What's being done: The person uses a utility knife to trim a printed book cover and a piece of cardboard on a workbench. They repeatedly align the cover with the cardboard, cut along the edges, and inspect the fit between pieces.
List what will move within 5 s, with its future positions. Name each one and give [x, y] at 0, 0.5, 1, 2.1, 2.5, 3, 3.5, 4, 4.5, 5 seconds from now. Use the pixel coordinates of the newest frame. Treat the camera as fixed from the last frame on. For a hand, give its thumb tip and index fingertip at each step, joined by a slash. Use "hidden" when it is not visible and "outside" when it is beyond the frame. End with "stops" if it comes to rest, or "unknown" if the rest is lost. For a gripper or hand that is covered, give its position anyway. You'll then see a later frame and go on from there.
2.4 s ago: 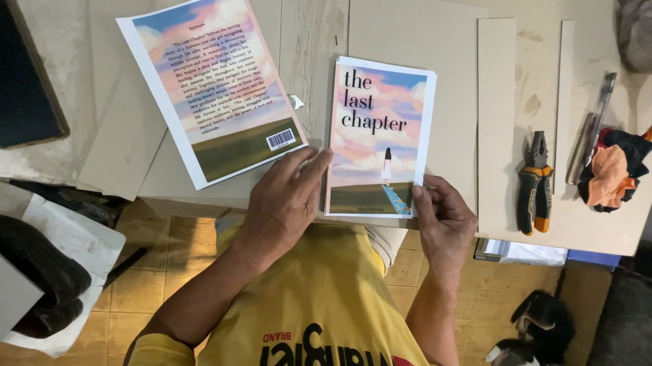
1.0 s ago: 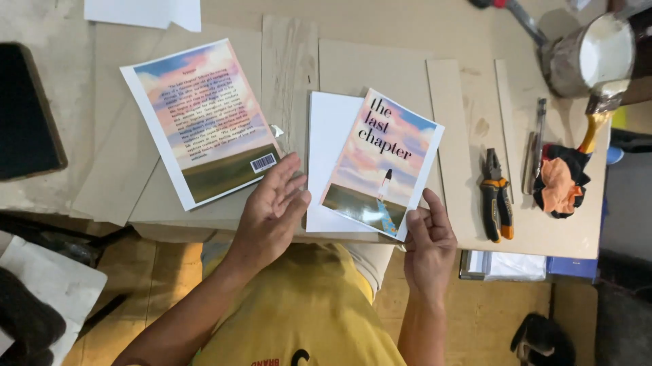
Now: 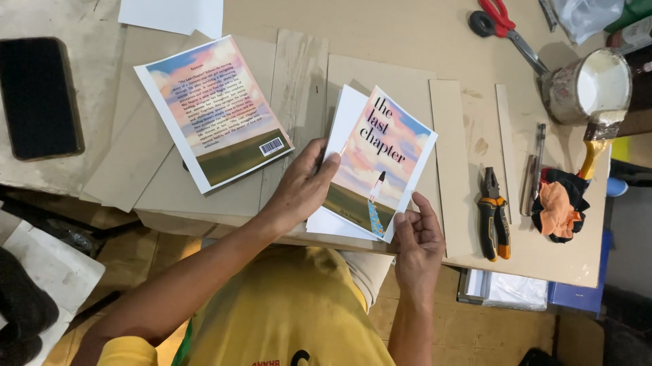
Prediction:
front book cover print titled 'the last chapter': [379, 165] [422, 186] [426, 160] [422, 186] [415, 178] [415, 178] [415, 178] [415, 178] [415, 178] [414, 184]
stack of white book pages: [341, 137] [272, 119] [198, 123] [110, 123] [224, 150] [338, 185] [437, 174] [575, 350] [542, 301] [522, 291]
left hand: [336, 155]/[338, 153] [230, 122]/[228, 83] [148, 132]/[158, 95] [65, 148]/[64, 109] [186, 171]/[177, 138] [329, 192]/[320, 159] [419, 209]/[419, 166] [562, 342]/[563, 325] [451, 285]/[471, 266] [417, 259]/[422, 248]
right hand: [397, 216]/[414, 196] [441, 233]/[459, 217] [435, 214]/[443, 201] [361, 193]/[401, 166] [322, 216]/[320, 180] [379, 205]/[381, 190] [447, 273]/[458, 249] [531, 362]/[539, 356] [527, 305]/[525, 310] [521, 306]/[517, 306]

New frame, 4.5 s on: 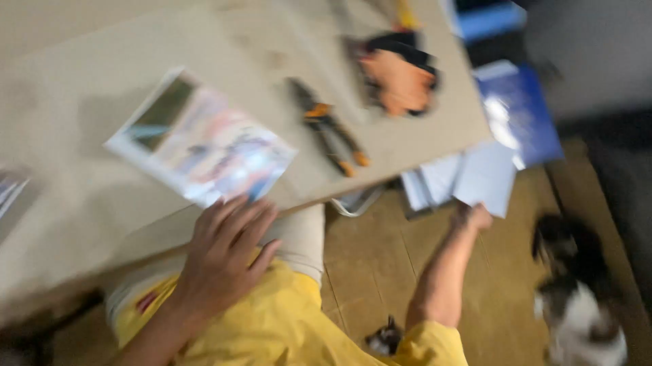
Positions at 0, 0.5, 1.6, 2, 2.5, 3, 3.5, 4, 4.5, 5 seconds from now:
front book cover print titled 'the last chapter': [202, 140] [204, 153] [253, 149] [248, 157] [256, 149] [254, 143] [240, 153] [219, 114] [221, 118] [204, 121]
stack of white book pages: [485, 179] [449, 184] stops
stained, scored cardboard strip: [14, 158] [14, 158] [14, 158] [14, 158] [14, 158] [4, 168] outside [35, 151] [71, 150] [75, 150]
left hand: [282, 239]/[280, 212] [229, 234]/[234, 218] [187, 222]/[176, 170] [102, 261]/[58, 211] [116, 269]/[80, 213] [112, 282]/[44, 224] [102, 262]/[34, 229] [138, 234]/[94, 169] [96, 140]/[42, 85] [71, 116]/[54, 106]
right hand: [474, 191]/[476, 196] [457, 198]/[455, 199] [271, 213]/[274, 199] [269, 209]/[270, 199] [280, 200]/[285, 188] [275, 202]/[282, 186] [263, 208]/[270, 191] [237, 176]/[243, 160] [238, 174]/[245, 160] [219, 178]/[231, 163]

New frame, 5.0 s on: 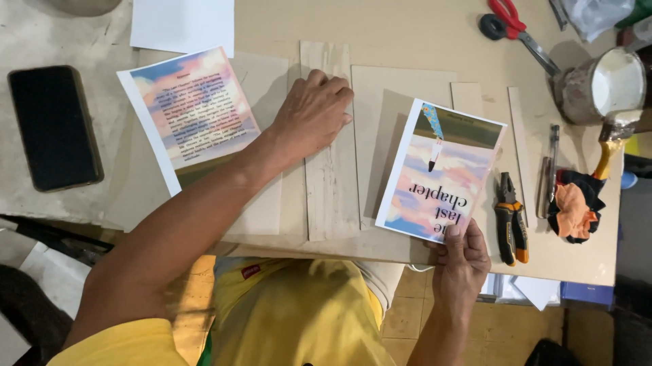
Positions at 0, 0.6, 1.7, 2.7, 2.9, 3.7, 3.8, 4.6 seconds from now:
front book cover print titled 'the last chapter': [442, 171] [428, 173] [385, 218] [376, 224] [378, 225] [350, 195] [336, 180] [311, 144]
back book cover print with synopsis and barcode: [194, 122] [194, 122] [194, 122] [194, 122] [194, 122] [194, 122] [194, 122] [146, 82]
black and silver utility knife: [286, 154] [286, 154] [286, 154] [286, 154] [286, 154] [286, 154] [279, 155] [239, 162]
stained, scored cardboard strip: [329, 140] [322, 139] [331, 70] stops
left hand: [350, 118]/[341, 104] [347, 116]/[338, 105] [368, 224]/[366, 191] [363, 227]/[367, 202] [365, 227]/[365, 203] [334, 207]/[331, 175] [323, 193]/[316, 169] [240, 181]/[229, 153]
right hand: [453, 227]/[455, 216] [451, 225]/[459, 211] [428, 230]/[420, 230] [451, 235]/[437, 228] [434, 237]/[427, 232] [392, 266]/[408, 237] [375, 252]/[385, 224] [344, 211]/[341, 188]

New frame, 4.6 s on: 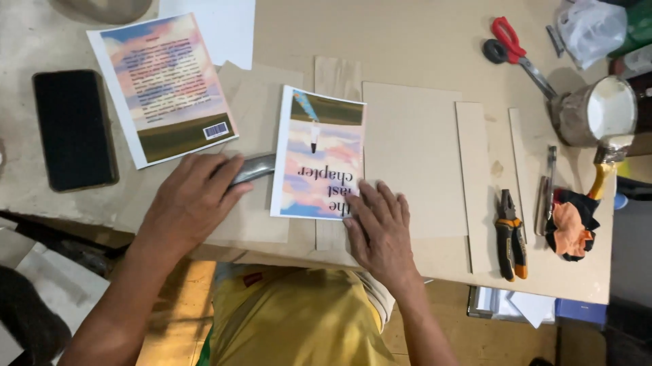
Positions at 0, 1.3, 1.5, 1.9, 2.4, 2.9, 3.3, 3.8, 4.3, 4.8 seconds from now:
back book cover print with synopsis and barcode: [163, 89] [171, 101] stops
black and silver utility knife: [248, 170] [494, 263] [493, 260] [488, 270] [490, 291] [460, 292] [458, 292] [456, 289] [557, 317] [546, 321]
wide plain cardboard strip: [478, 187] [474, 179] [472, 179] [469, 203] [467, 194] [480, 203] [475, 204] [500, 214] [485, 268] [448, 235]
left hand: [248, 188]/[240, 161] [345, 212]/[351, 171] [352, 207]/[352, 169] [378, 201]/[387, 170] [422, 229]/[420, 193] [437, 250]/[449, 228] [424, 256]/[436, 212] [434, 268]/[446, 238] [409, 247]/[434, 239] [394, 205]/[393, 158]
right hand: [348, 221]/[346, 198] [474, 256]/[499, 247] [475, 262]/[508, 243] [472, 262]/[471, 260] [473, 269]/[472, 257] [441, 276]/[448, 258] [441, 277]/[445, 262] [436, 274]/[439, 263] [537, 287]/[561, 282] [537, 292]/[535, 306]

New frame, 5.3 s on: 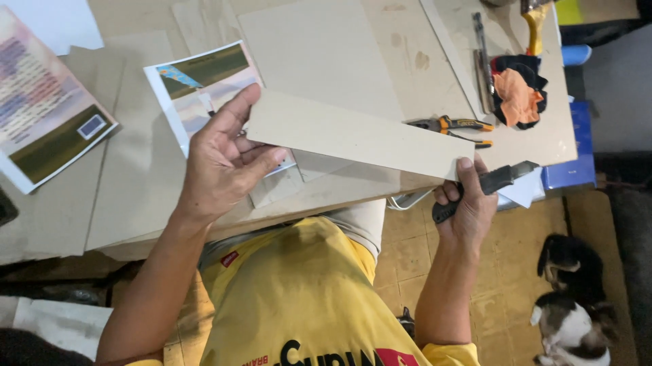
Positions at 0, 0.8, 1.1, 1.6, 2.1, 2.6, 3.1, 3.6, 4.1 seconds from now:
front book cover print titled 'the last chapter': [209, 102] [209, 102] [209, 102] [209, 102] [218, 121] [199, 130] stops
black and silver utility knife: [486, 185] [413, 228] [433, 228] [434, 215] [395, 207] [329, 210] [323, 214] stops
wide plain cardboard strip: [360, 136] [323, 127] [258, 191] [393, 104] [351, 108] [256, 136] stops
left hand: [284, 156]/[257, 89] [239, 134]/[178, 75] [268, 200]/[309, 169] [233, 114]/[228, 85] [246, 141]/[234, 98] [218, 124]/[217, 84] stops
right hand: [463, 159]/[471, 169] [390, 228]/[394, 210] [417, 231]/[395, 198] [405, 203]/[410, 194] [366, 203]/[373, 182] [299, 215]/[305, 185] stops

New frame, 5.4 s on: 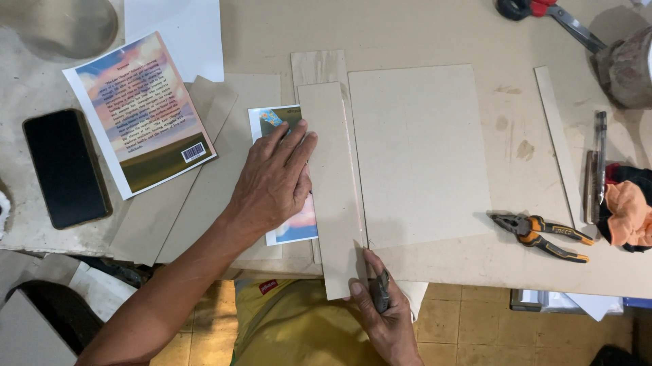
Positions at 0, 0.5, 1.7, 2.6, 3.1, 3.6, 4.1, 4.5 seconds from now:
black and silver utility knife: [379, 292] [379, 290] [379, 292] [380, 292] [379, 291] [380, 291] [442, 304] [425, 258]
left hand: [301, 168]/[313, 138] [302, 167]/[313, 138] [303, 170]/[313, 138] [302, 168]/[313, 137] [301, 170]/[313, 137] [337, 187]/[331, 135] [343, 201]/[333, 132] [343, 210]/[333, 137]
right hand: [355, 286]/[364, 252] [355, 288]/[364, 252] [357, 288]/[364, 253] [356, 286]/[364, 253] [356, 287]/[364, 252] [356, 287]/[364, 253] [439, 319]/[439, 263] [424, 275]/[437, 238]

